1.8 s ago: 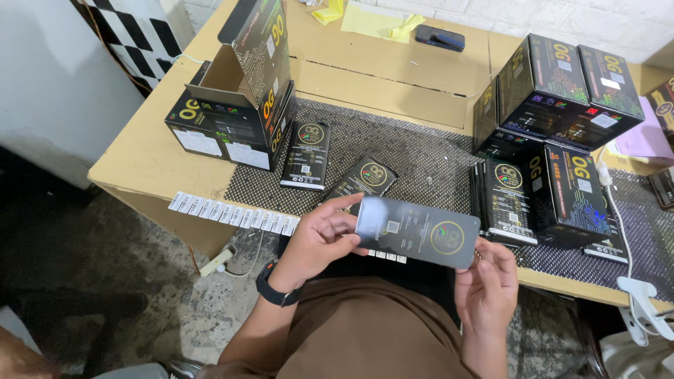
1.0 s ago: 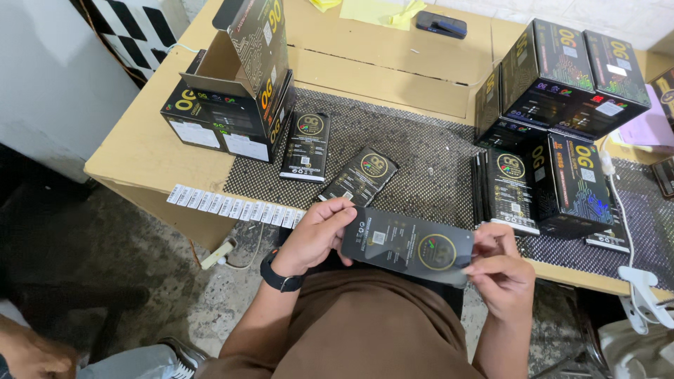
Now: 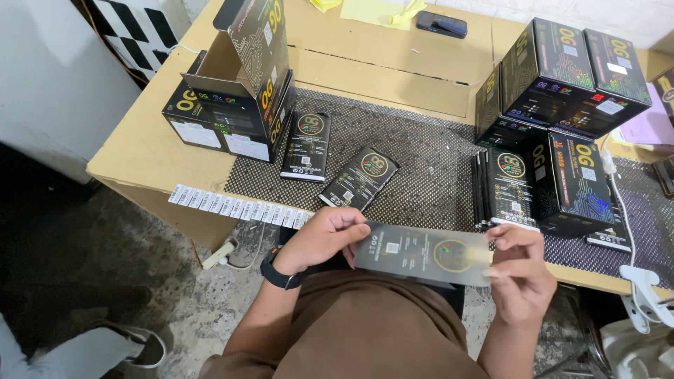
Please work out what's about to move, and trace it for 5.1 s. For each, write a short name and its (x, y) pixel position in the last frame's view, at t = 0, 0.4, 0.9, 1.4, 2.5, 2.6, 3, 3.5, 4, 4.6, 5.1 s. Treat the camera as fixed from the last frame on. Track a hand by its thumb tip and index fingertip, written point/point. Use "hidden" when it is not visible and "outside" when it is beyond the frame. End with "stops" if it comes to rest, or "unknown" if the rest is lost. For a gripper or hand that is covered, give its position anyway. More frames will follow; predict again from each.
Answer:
phone screen with printed film: (421, 255) (403, 189) (430, 204) (403, 184) (422, 199) (420, 199) (415, 188) (370, 176) (363, 174) (405, 200) (424, 210)
small white barcode sticker: hidden hidden hidden hidden hidden hidden hidden hidden (404, 242) (429, 243) (417, 225)
left hand: (371, 227)/(364, 242) (374, 219)/(365, 212) (398, 243)/(392, 229) (391, 231)/(380, 216) (401, 244)/(391, 228) (399, 242)/(388, 227) (404, 232)/(394, 191) (367, 236)/(378, 182) (360, 241)/(369, 180) (385, 259)/(405, 210) (387, 267)/(415, 222)
right hand: (491, 273)/(491, 272) (463, 255)/(458, 228) (504, 198)/(492, 170) (395, 245)/(399, 227) (445, 220)/(410, 224) (446, 225)/(419, 224) (399, 234)/(401, 214) (393, 275)/(386, 254) (417, 263)/(409, 251) (429, 253)/(433, 241) (410, 224)/(427, 216)

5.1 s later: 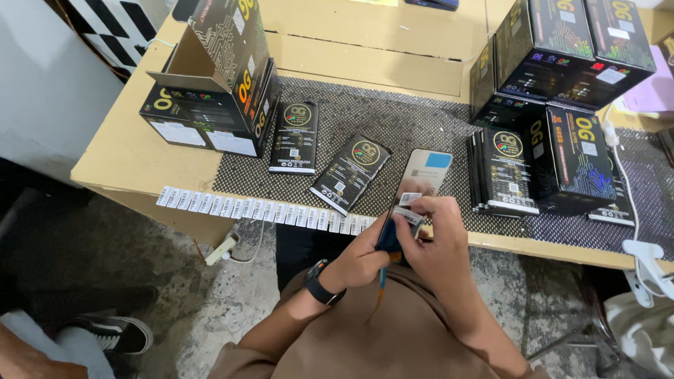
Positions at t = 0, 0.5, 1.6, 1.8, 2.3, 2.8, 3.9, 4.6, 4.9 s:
phone screen with printed film: (415, 198) (415, 204) (377, 175) (367, 168) (434, 202) (486, 197) hidden hidden hidden
black OG screen sleeve: (351, 173) (351, 173) (351, 173) (351, 173) (351, 173) (358, 175) (453, 203) (508, 166) (509, 167)
small white barcode sticker: (408, 215) (402, 213) (374, 185) (363, 180) hidden hidden hidden hidden hidden
left hand: (381, 258)/(407, 211) (391, 262)/(414, 214) (377, 221)/(373, 180) (360, 207)/(374, 179) (417, 238)/(422, 199) (379, 194)/(363, 168) (453, 241)/(449, 166) (478, 214)/(481, 185) (483, 226)/(487, 192)
right hand: (400, 214)/(417, 205) (414, 209)/(482, 168) (401, 226)/(406, 211) (396, 231)/(391, 217) (419, 220)/(420, 203) (467, 213)/(471, 199) (457, 237)/(488, 185) (511, 197)/(523, 184) (507, 214)/(532, 195)

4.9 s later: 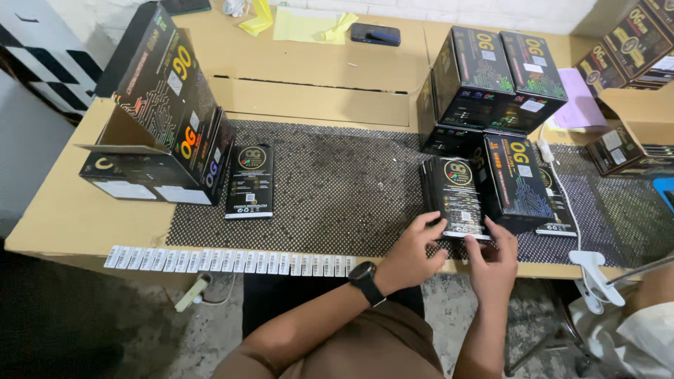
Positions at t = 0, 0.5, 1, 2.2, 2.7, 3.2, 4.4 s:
black OG screen sleeve: (250, 180) (250, 180) (280, 205) (354, 267) (310, 229) (274, 236) (274, 236)
phone screen with printed film: hidden hidden hidden hidden (437, 235) (400, 266) (357, 183)
left hand: (445, 253)/(445, 219) (410, 257)/(411, 223) (295, 227)/(278, 228) (335, 285)/(337, 250) (310, 259)/(286, 219) (382, 288)/(402, 256) (360, 230)/(354, 173)
right hand: (467, 238)/(487, 219) (480, 240)/(496, 227) (450, 254)/(447, 253) (386, 269)/(373, 261) (476, 248)/(468, 249) (422, 228)/(420, 238) (386, 251)/(386, 278)

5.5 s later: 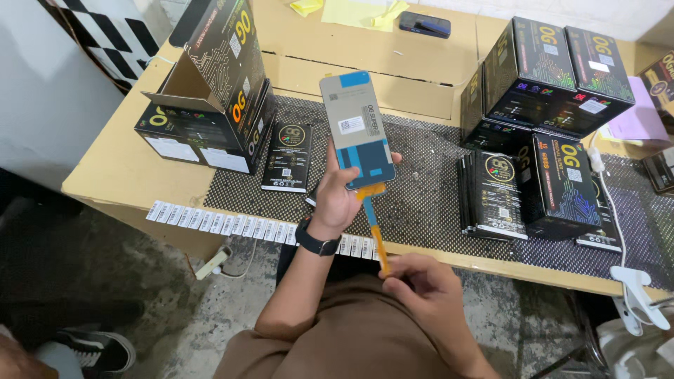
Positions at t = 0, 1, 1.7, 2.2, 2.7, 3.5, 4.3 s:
phone screen with printed film: (357, 130) (386, 166) (373, 174) (374, 190) (402, 240) (437, 270) (415, 222)
left hand: (358, 166)/(356, 123) (390, 228)/(383, 163) (380, 207)/(369, 167) (379, 237)/(378, 182) (392, 287)/(416, 222) (409, 311)/(439, 241) (403, 294)/(414, 234)
right hand: (385, 281)/(391, 262) (401, 231)/(401, 228) (371, 228)/(403, 177) (384, 251)/(388, 226) (416, 260)/(406, 243) (474, 261)/(438, 211) (419, 204)/(424, 169)

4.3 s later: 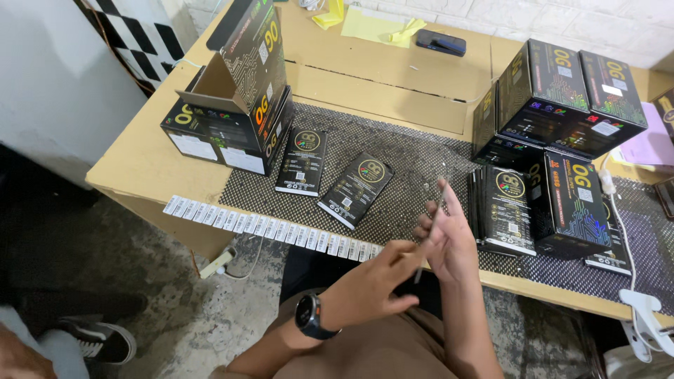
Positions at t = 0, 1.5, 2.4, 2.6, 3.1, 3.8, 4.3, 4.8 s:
phone screen with printed film: (431, 232) (399, 254) (412, 205) (406, 201) (416, 198) (411, 192) (403, 214) (403, 222)
left hand: (415, 303)/(431, 242) (395, 259)/(395, 236) (367, 229)/(367, 225) (367, 225)/(369, 214) (390, 237)/(391, 221) (362, 227)/(362, 211) (351, 238)/(359, 219) (340, 242)/(344, 220)
right hand: (435, 214)/(440, 180) (403, 242)/(422, 191) (462, 212)/(451, 194) (459, 212)/(457, 200) (457, 188)/(457, 190) (465, 268)/(464, 265) (463, 274)/(457, 276) (459, 288)/(453, 289)

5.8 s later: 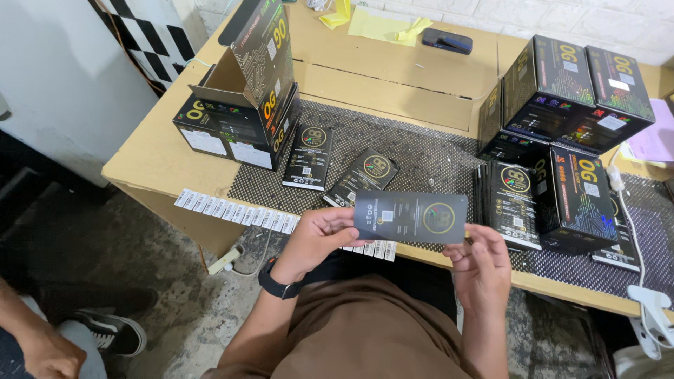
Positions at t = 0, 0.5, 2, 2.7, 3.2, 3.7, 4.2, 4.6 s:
phone screen with printed film: (411, 218) (418, 239) (405, 241) (403, 239) (409, 257) (419, 199) (437, 214) (440, 224)
left hand: (357, 234)/(366, 212) (360, 244)/(369, 224) (353, 227)/(358, 230) (352, 226)/(358, 227) (359, 233)/(354, 245) (390, 233)/(385, 221) (391, 242)/(390, 229) (396, 244)/(398, 227)
right hand: (475, 244)/(474, 229) (474, 263)/(474, 257) (470, 227)/(467, 225) (474, 231)/(470, 229) (474, 284)/(476, 284) (410, 280)/(407, 228) (474, 230)/(460, 206) (463, 227)/(462, 212)

